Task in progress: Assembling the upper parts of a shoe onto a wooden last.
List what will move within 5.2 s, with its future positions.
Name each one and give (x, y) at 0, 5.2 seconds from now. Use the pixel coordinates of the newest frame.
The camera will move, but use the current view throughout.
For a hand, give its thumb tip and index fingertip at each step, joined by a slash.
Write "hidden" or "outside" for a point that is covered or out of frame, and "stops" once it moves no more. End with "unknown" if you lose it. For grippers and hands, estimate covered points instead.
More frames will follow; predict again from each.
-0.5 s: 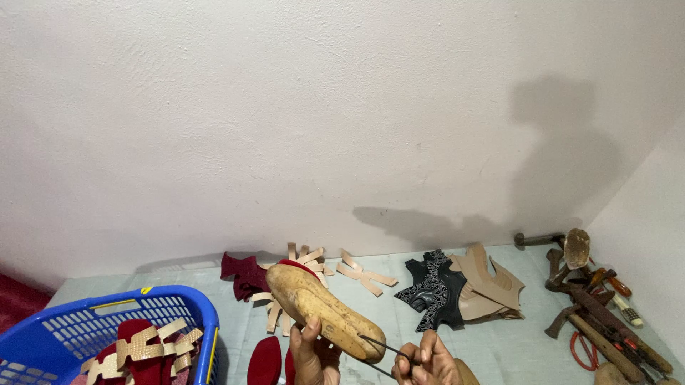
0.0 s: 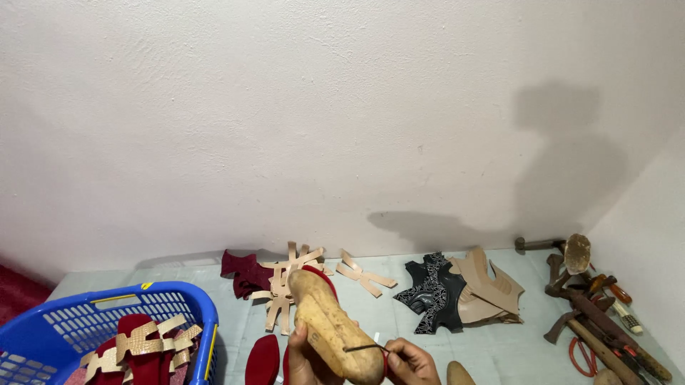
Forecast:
wooden shoe last with red insole: (333, 325) (359, 358)
beige H-shaped sandal upper: (365, 274) (349, 347)
left hand: (298, 323)/(324, 308) (348, 379)/(333, 363)
right hand: (389, 354)/(385, 355) (372, 341)/(377, 320)

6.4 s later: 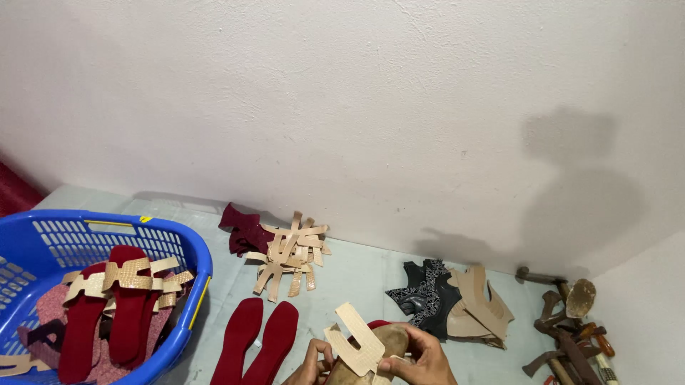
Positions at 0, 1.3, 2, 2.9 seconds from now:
wooden shoe last with red insole: (366, 357) hidden outside outside
beige H-shaped sandal upper: (361, 349) (358, 376) outside hidden
left hand: (336, 373)/(327, 352) (350, 366)/(345, 363) (366, 366)/(357, 360) outside
right hand: (381, 360)/(387, 323) (418, 376)/(404, 373) outside/(392, 365) outside/(409, 372)

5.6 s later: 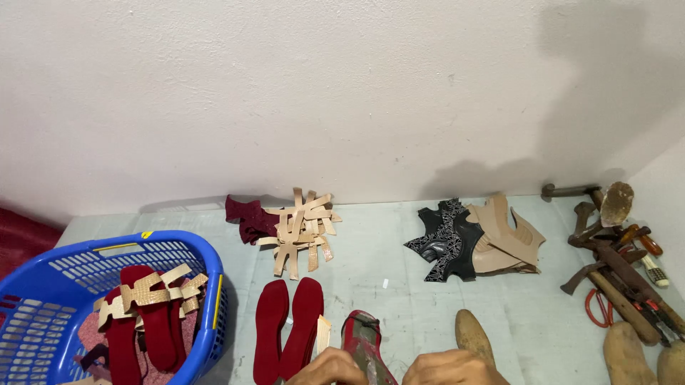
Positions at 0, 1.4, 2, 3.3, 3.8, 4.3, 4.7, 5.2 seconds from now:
wooden shoe last with red insole: (366, 353) (360, 331) (348, 334) outside outside outside outside outside
beige H-shaped sandal upper: (323, 340) (379, 329) (344, 322) outside outside outside outside outside
black elastic band: (365, 324) hidden (392, 338) outside outside outside outside outside
left hand: outside/(361, 382) (361, 332)/(349, 303) (322, 328)/(319, 304) outside/(231, 375) outside/(225, 382) outside outside outside
right hand: outside (356, 347)/(379, 254) (358, 377)/(398, 279) outside outside outside outside outside

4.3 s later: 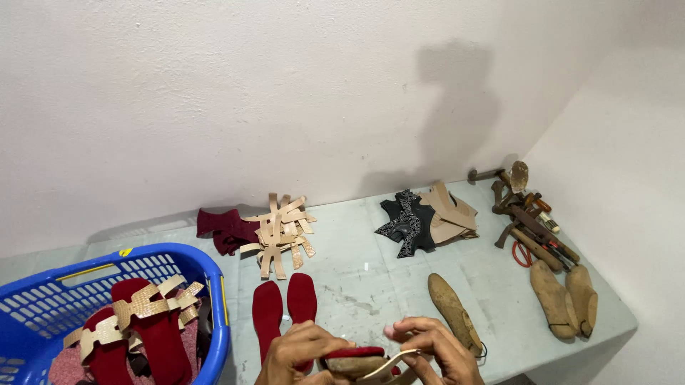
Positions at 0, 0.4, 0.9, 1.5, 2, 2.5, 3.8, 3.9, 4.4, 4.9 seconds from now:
wooden shoe last with red insole: (362, 366) (371, 367) (364, 371) (367, 379) (371, 366) (376, 370) (394, 364) (387, 355) (374, 333) (374, 327)
beige H-shaped sandal upper: (383, 367) (355, 380) (323, 361) (388, 374) (391, 369) (381, 371) (348, 349) (342, 342) (371, 353) (361, 350)
black elastic band: (381, 351) (386, 344) (373, 341) hidden hidden hidden (432, 349) (421, 335) (407, 300) (414, 305)
left hand: (341, 370)/(345, 342) (333, 379)/outside outside (359, 369)/(360, 358) (369, 368)/(358, 333) (378, 376)/(370, 352) (349, 382)/(355, 372) (349, 379)/(353, 369) (358, 372)/(360, 361) (354, 366)/(355, 359)
right hand: (407, 348)/(405, 349) (414, 382)/(411, 384) (397, 382)/(380, 360) (388, 374)/(398, 330) (375, 378)/(413, 309) (393, 369)/(409, 332) (419, 384)/(410, 384) (411, 381)/(401, 376) (389, 352)/(401, 304) (390, 368)/(379, 344)

